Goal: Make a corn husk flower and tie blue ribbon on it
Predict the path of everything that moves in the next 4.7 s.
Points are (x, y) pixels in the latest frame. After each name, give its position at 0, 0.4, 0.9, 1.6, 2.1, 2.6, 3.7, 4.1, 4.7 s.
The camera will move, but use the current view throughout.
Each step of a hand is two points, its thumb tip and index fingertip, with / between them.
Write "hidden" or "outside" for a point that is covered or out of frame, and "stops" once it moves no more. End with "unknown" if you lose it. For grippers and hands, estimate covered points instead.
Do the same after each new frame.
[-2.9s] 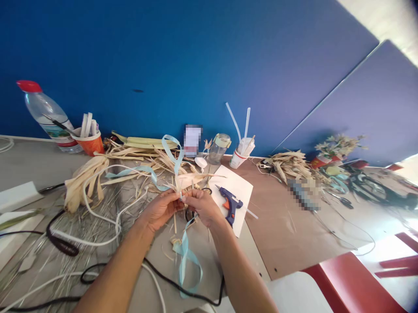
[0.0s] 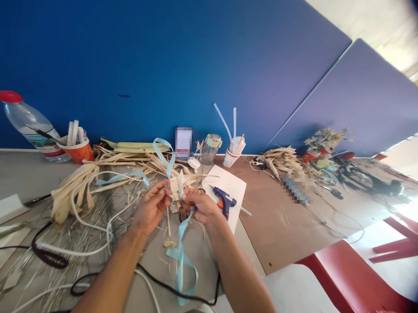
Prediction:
corn husk flower on a stick: (181, 184) (176, 186) (172, 191) (171, 193) (174, 192) (173, 193) (170, 194) stops
left hand: (168, 191)/(169, 183) (178, 198)/(181, 193) (177, 201)/(179, 198) (174, 200)/(177, 200) (176, 200)/(179, 202) (176, 200)/(178, 197) (176, 200)/(174, 197) (173, 197)/(172, 198) (169, 199)/(172, 199)
right hand: (182, 199)/(187, 198) (177, 200)/(183, 200) (176, 205)/(179, 201) (180, 199)/(184, 201) (180, 199)/(184, 201) (179, 199)/(182, 201) (177, 204)/(175, 205) (176, 205)/(173, 206) (174, 206)/(179, 207)

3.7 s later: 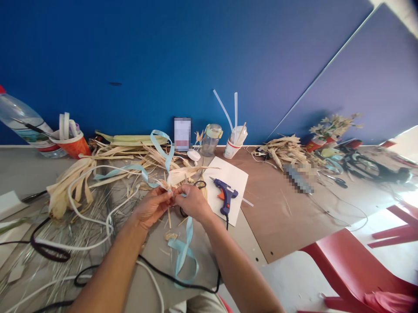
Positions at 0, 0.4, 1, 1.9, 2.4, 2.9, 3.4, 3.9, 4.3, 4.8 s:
corn husk flower on a stick: (168, 187) (168, 184) (167, 186) (172, 185) (168, 184) (165, 184) (166, 184) (170, 183) (157, 183) (159, 186)
left hand: (175, 193)/(173, 190) (172, 190)/(171, 191) (168, 192)/(170, 192) (168, 189)/(175, 189) (173, 191)/(173, 192) (172, 192)/(173, 192) (173, 191)/(171, 193) (172, 192)/(176, 186) (168, 188)/(166, 189) (169, 194)/(168, 197)
right hand: (176, 197)/(174, 198) (175, 198)/(172, 199) (172, 199)/(178, 200) (170, 200)/(178, 202) (169, 199)/(174, 201) (174, 194)/(183, 199) (168, 202)/(173, 202) (174, 198)/(174, 199) (170, 202)/(175, 203) (173, 191)/(179, 199)

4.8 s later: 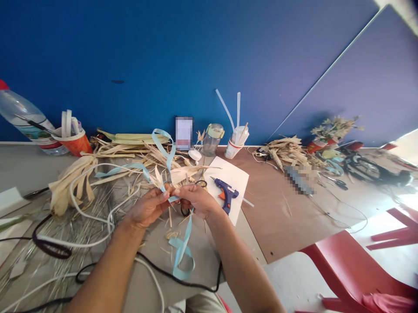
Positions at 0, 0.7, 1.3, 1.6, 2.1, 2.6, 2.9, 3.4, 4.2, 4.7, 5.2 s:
corn husk flower on a stick: (161, 184) (168, 181) (168, 181) (165, 181) (167, 181) stops
light blue ribbon: (182, 246) (178, 247) (183, 248) (191, 251) (206, 253) (208, 253) (210, 254) (200, 251) (202, 255) stops
left hand: (171, 193)/(170, 196) (178, 188)/(175, 185) (172, 189)/(175, 186) (170, 188)/(171, 189) (174, 188)/(173, 192) stops
right hand: (175, 190)/(180, 198) (171, 200)/(169, 202) (170, 198)/(172, 201) (171, 195)/(179, 201) (171, 197)/(178, 202) (175, 192)/(181, 197) (176, 197)/(182, 196) (178, 197)/(177, 196) (174, 203)/(176, 201) (170, 202)/(176, 203) (174, 197)/(178, 201)

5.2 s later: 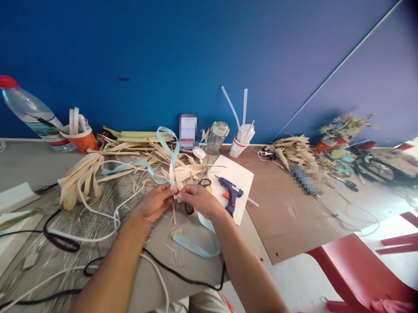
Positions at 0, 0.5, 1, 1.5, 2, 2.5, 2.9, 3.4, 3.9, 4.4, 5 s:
corn husk flower on a stick: (172, 180) (172, 180) (166, 177) (166, 177) (168, 178) (163, 177) (164, 177) (171, 177) stops
light blue ribbon: (206, 254) (206, 252) (207, 252) (207, 252) (207, 251) (202, 249) (198, 248) (203, 249) (203, 251) (210, 249) (213, 248)
left hand: (178, 187)/(179, 189) (175, 187)/(176, 193) (171, 183)/(175, 182) (169, 181)/(171, 180) (171, 180)/(173, 181) (173, 180)/(170, 185) (173, 179)/(170, 184) (176, 186)/(179, 181) (180, 186)/(175, 188) (182, 186)/(180, 188) (183, 188)/(180, 187)
right hand: (178, 194)/(182, 199) (178, 198)/(178, 200) (177, 199)/(179, 197) (174, 201)/(181, 198) (176, 193)/(184, 199) (177, 195)/(178, 199) (178, 197)/(177, 198) (182, 191)/(182, 193) (177, 196)/(180, 198) (183, 186)/(189, 195) (189, 186)/(190, 195)

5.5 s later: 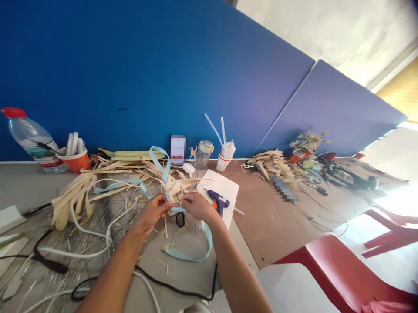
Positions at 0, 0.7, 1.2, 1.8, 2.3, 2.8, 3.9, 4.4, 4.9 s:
light blue ribbon: (206, 255) (211, 253) (210, 253) (207, 250) (208, 252) (207, 250) (182, 259) stops
blue hot glue gun: (219, 202) (219, 202) (216, 205) (218, 201) (241, 193) (224, 209) (187, 224) stops
right hand: (181, 203)/(179, 209) (192, 215)/(184, 216) (213, 192)/(208, 188) (215, 207)/(225, 201) (235, 202)/(236, 201) (226, 219)/(215, 213) (186, 237)/(187, 219) stops

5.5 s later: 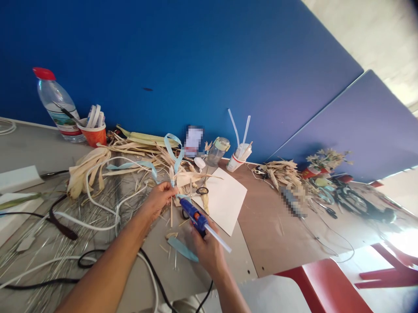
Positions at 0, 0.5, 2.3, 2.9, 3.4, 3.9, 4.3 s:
light blue ribbon: (186, 250) (186, 251) (200, 253) (194, 251) (191, 249) stops
blue hot glue gun: (195, 216) (195, 217) (230, 196) stops
left hand: (181, 189)/(172, 192) (181, 188)/(172, 192) (184, 191)/(178, 194) (186, 191)/(182, 191) (184, 190)/(178, 192) (187, 190)/(182, 192) (185, 194)/(187, 191)
right hand: (193, 227)/(194, 214) (193, 229)/(194, 214) (185, 193)/(181, 205) (185, 200)/(183, 203) (182, 204)/(179, 206) (183, 202)/(179, 204) (187, 200)/(183, 202)

